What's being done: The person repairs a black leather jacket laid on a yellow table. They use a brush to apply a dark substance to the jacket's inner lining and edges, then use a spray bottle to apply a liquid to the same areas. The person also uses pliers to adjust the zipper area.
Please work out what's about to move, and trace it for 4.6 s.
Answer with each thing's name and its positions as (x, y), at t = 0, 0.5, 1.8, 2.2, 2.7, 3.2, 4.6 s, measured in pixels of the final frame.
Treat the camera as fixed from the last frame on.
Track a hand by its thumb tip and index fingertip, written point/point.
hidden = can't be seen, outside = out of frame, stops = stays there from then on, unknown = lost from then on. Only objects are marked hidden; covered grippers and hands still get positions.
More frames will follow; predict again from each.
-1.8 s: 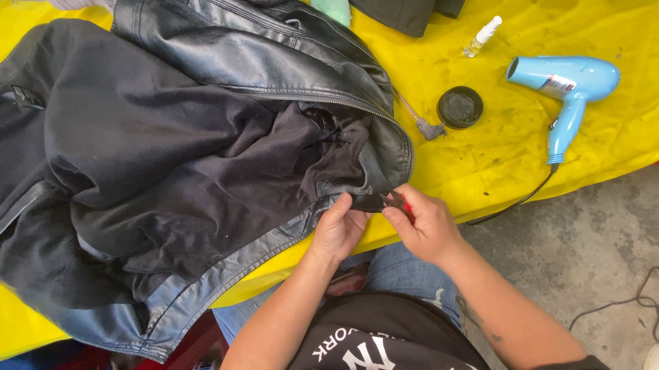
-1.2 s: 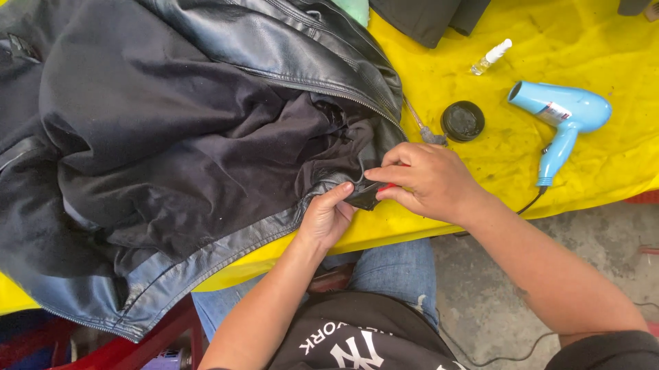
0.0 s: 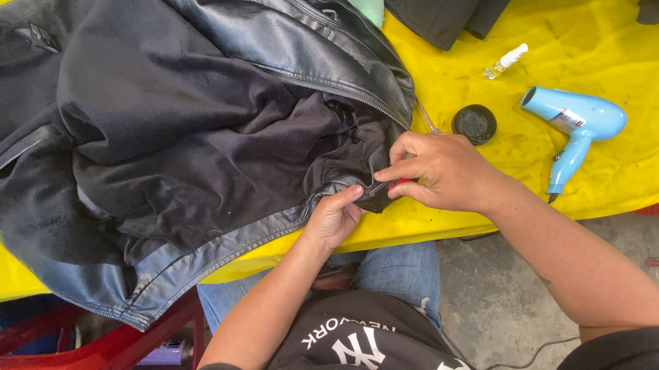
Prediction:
black leather jacket: (208, 140) (208, 141) (209, 138) (210, 138) (213, 135) (209, 134) (183, 149)
red thread snips: (403, 181) (399, 186) (402, 182) (406, 186) (444, 164) hidden (430, 160)
left hand: (365, 183)/(369, 176) (366, 187)/(371, 181) (369, 186)/(371, 179) (367, 182)/(368, 177) (365, 180)/(370, 180) (340, 210)/(333, 195) (336, 212)/(342, 175)
right hand: (386, 190)/(380, 179) (386, 197)/(380, 182) (388, 190)/(382, 178) (387, 197)/(380, 180) (423, 168)/(430, 145) (417, 144)/(449, 110) (345, 225)/(346, 212)

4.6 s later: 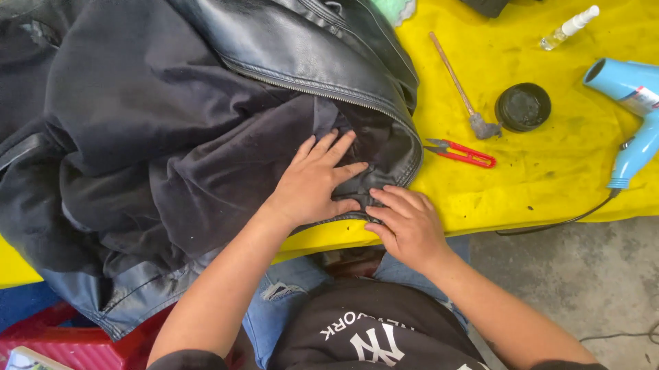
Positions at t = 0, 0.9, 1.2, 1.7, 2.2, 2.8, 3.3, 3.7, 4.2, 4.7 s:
black leather jacket: (196, 144) (207, 137) (210, 130) (212, 132) (210, 130) (208, 133) (207, 131) (204, 131) (208, 140) (205, 139)
wooden applicator brush with gray tip: (460, 89) (460, 89) (460, 89) (451, 101) (573, 67) (592, 93) (583, 82) (581, 85) (521, 147) (415, 149)
left hand: (356, 209)/(362, 168) (361, 204)/(368, 175) (363, 198)/(370, 185) (363, 199)/(371, 186) (363, 198)/(370, 188) (363, 199)/(368, 188) (363, 200)/(366, 181) (364, 203)/(363, 176) (367, 205)/(362, 173) (365, 207)/(358, 170)
right hand: (365, 224)/(366, 210) (355, 240)/(361, 194) (427, 197)/(431, 182) (466, 128)/(466, 107) (521, 102)/(531, 97) (529, 100)/(542, 97) (523, 103)/(538, 100) (524, 104)/(540, 100) (432, 163)/(442, 152) (373, 184)/(375, 171)

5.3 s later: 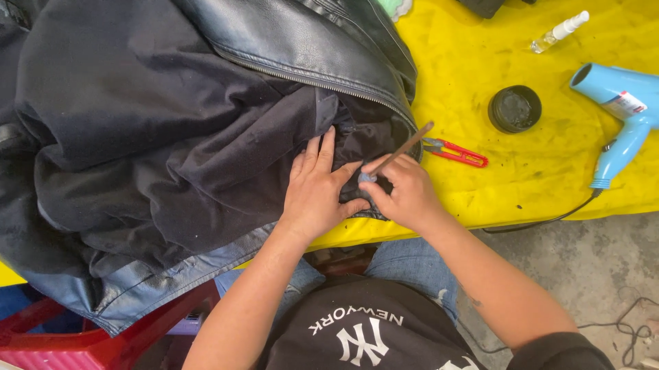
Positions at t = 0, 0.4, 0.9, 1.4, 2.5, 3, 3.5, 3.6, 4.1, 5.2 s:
wooden applicator brush with gray tip: (397, 153) (398, 147) (417, 131) (411, 163) (428, 170) (555, 138) (557, 89) (550, 91) (589, 83) (555, 92)
right hand: (364, 180)/(364, 169) (366, 180)/(365, 167) (370, 171)/(372, 156) (364, 177)/(367, 159) (368, 179)/(365, 167) (453, 140)/(463, 123) (516, 111)/(520, 96) (515, 111)/(519, 97) (531, 102)/(538, 88) (513, 108)/(516, 95)

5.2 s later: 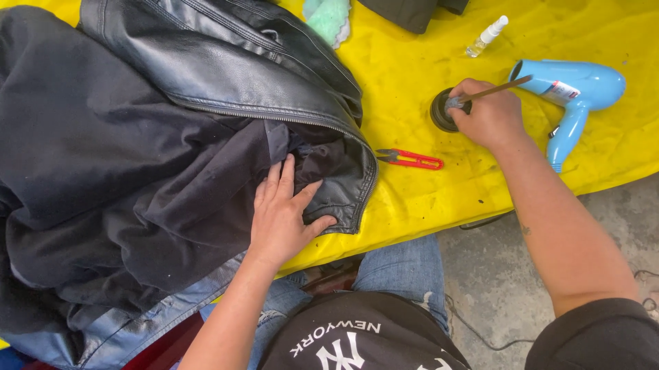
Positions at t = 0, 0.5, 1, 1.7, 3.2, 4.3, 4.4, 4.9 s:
wooden applicator brush with gray tip: (488, 91) (569, 119) (430, 145) (340, 207) (420, 142) (474, 74) (487, 65) (499, 62)
left hand: (329, 219)/(316, 184) (330, 219)/(317, 183) (328, 221)/(316, 186) (328, 223)/(315, 189) (326, 224)/(320, 196) (332, 222)/(328, 200) (332, 222)/(327, 199) (328, 218)/(321, 199)
right hand: (455, 110)/(455, 98) (487, 95)/(505, 88) (420, 168)/(400, 152) (326, 201)/(323, 189) (349, 184)/(356, 166) (446, 105)/(457, 96) stops

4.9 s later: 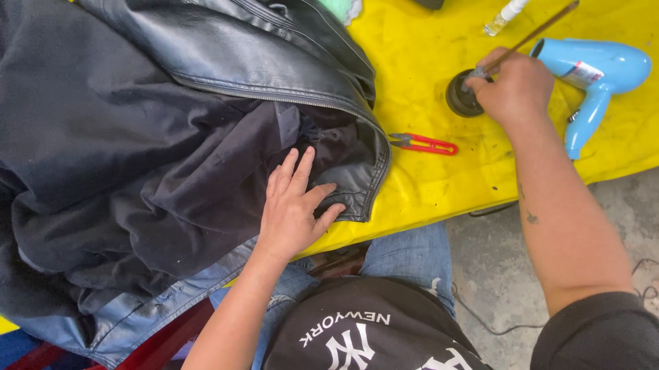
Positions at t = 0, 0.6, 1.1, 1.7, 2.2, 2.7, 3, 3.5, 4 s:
wooden applicator brush with gray tip: (520, 44) (525, 52) (503, 53) (535, 43) (530, 52) (511, 50) (541, 49) (551, 42) (535, 41)
right hand: (462, 84)/(476, 79) (468, 85)/(481, 79) (459, 78)/(471, 78) (473, 77)/(483, 64) (472, 85)/(480, 79) (464, 84)/(482, 91) (478, 86)/(485, 79) (478, 81)/(489, 78) (477, 77)/(494, 79)

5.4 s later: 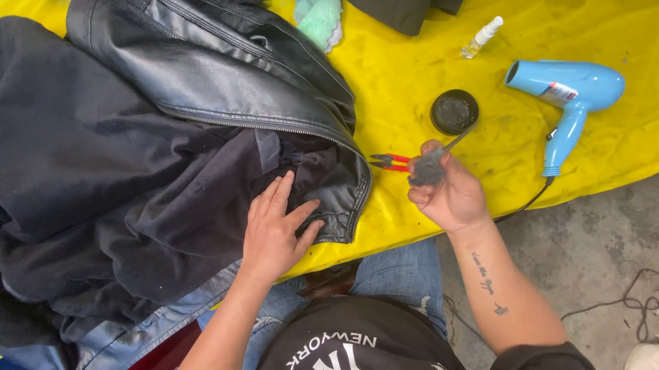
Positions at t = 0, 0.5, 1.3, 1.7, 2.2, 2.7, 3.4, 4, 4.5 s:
wooden applicator brush with gray tip: (449, 146) (375, 196) (348, 199) (342, 209) (353, 166) (339, 203) (325, 191) (366, 130) (366, 130)
left hand: (318, 221)/(316, 206) (321, 227)/(311, 199) (323, 233)/(309, 198) (322, 233)/(310, 200) (322, 234)/(310, 200) (322, 234)/(310, 200) (327, 240)/(310, 200) (318, 235)/(312, 228) (300, 285)/(299, 275)
right hand: (444, 156)/(425, 153) (327, 215)/(328, 197) (317, 211)/(317, 198) (319, 213)/(312, 200) (321, 220)/(322, 209) (324, 225)/(321, 213) (324, 226)/(322, 215) (392, 138)/(389, 125) (316, 283)/(308, 243)

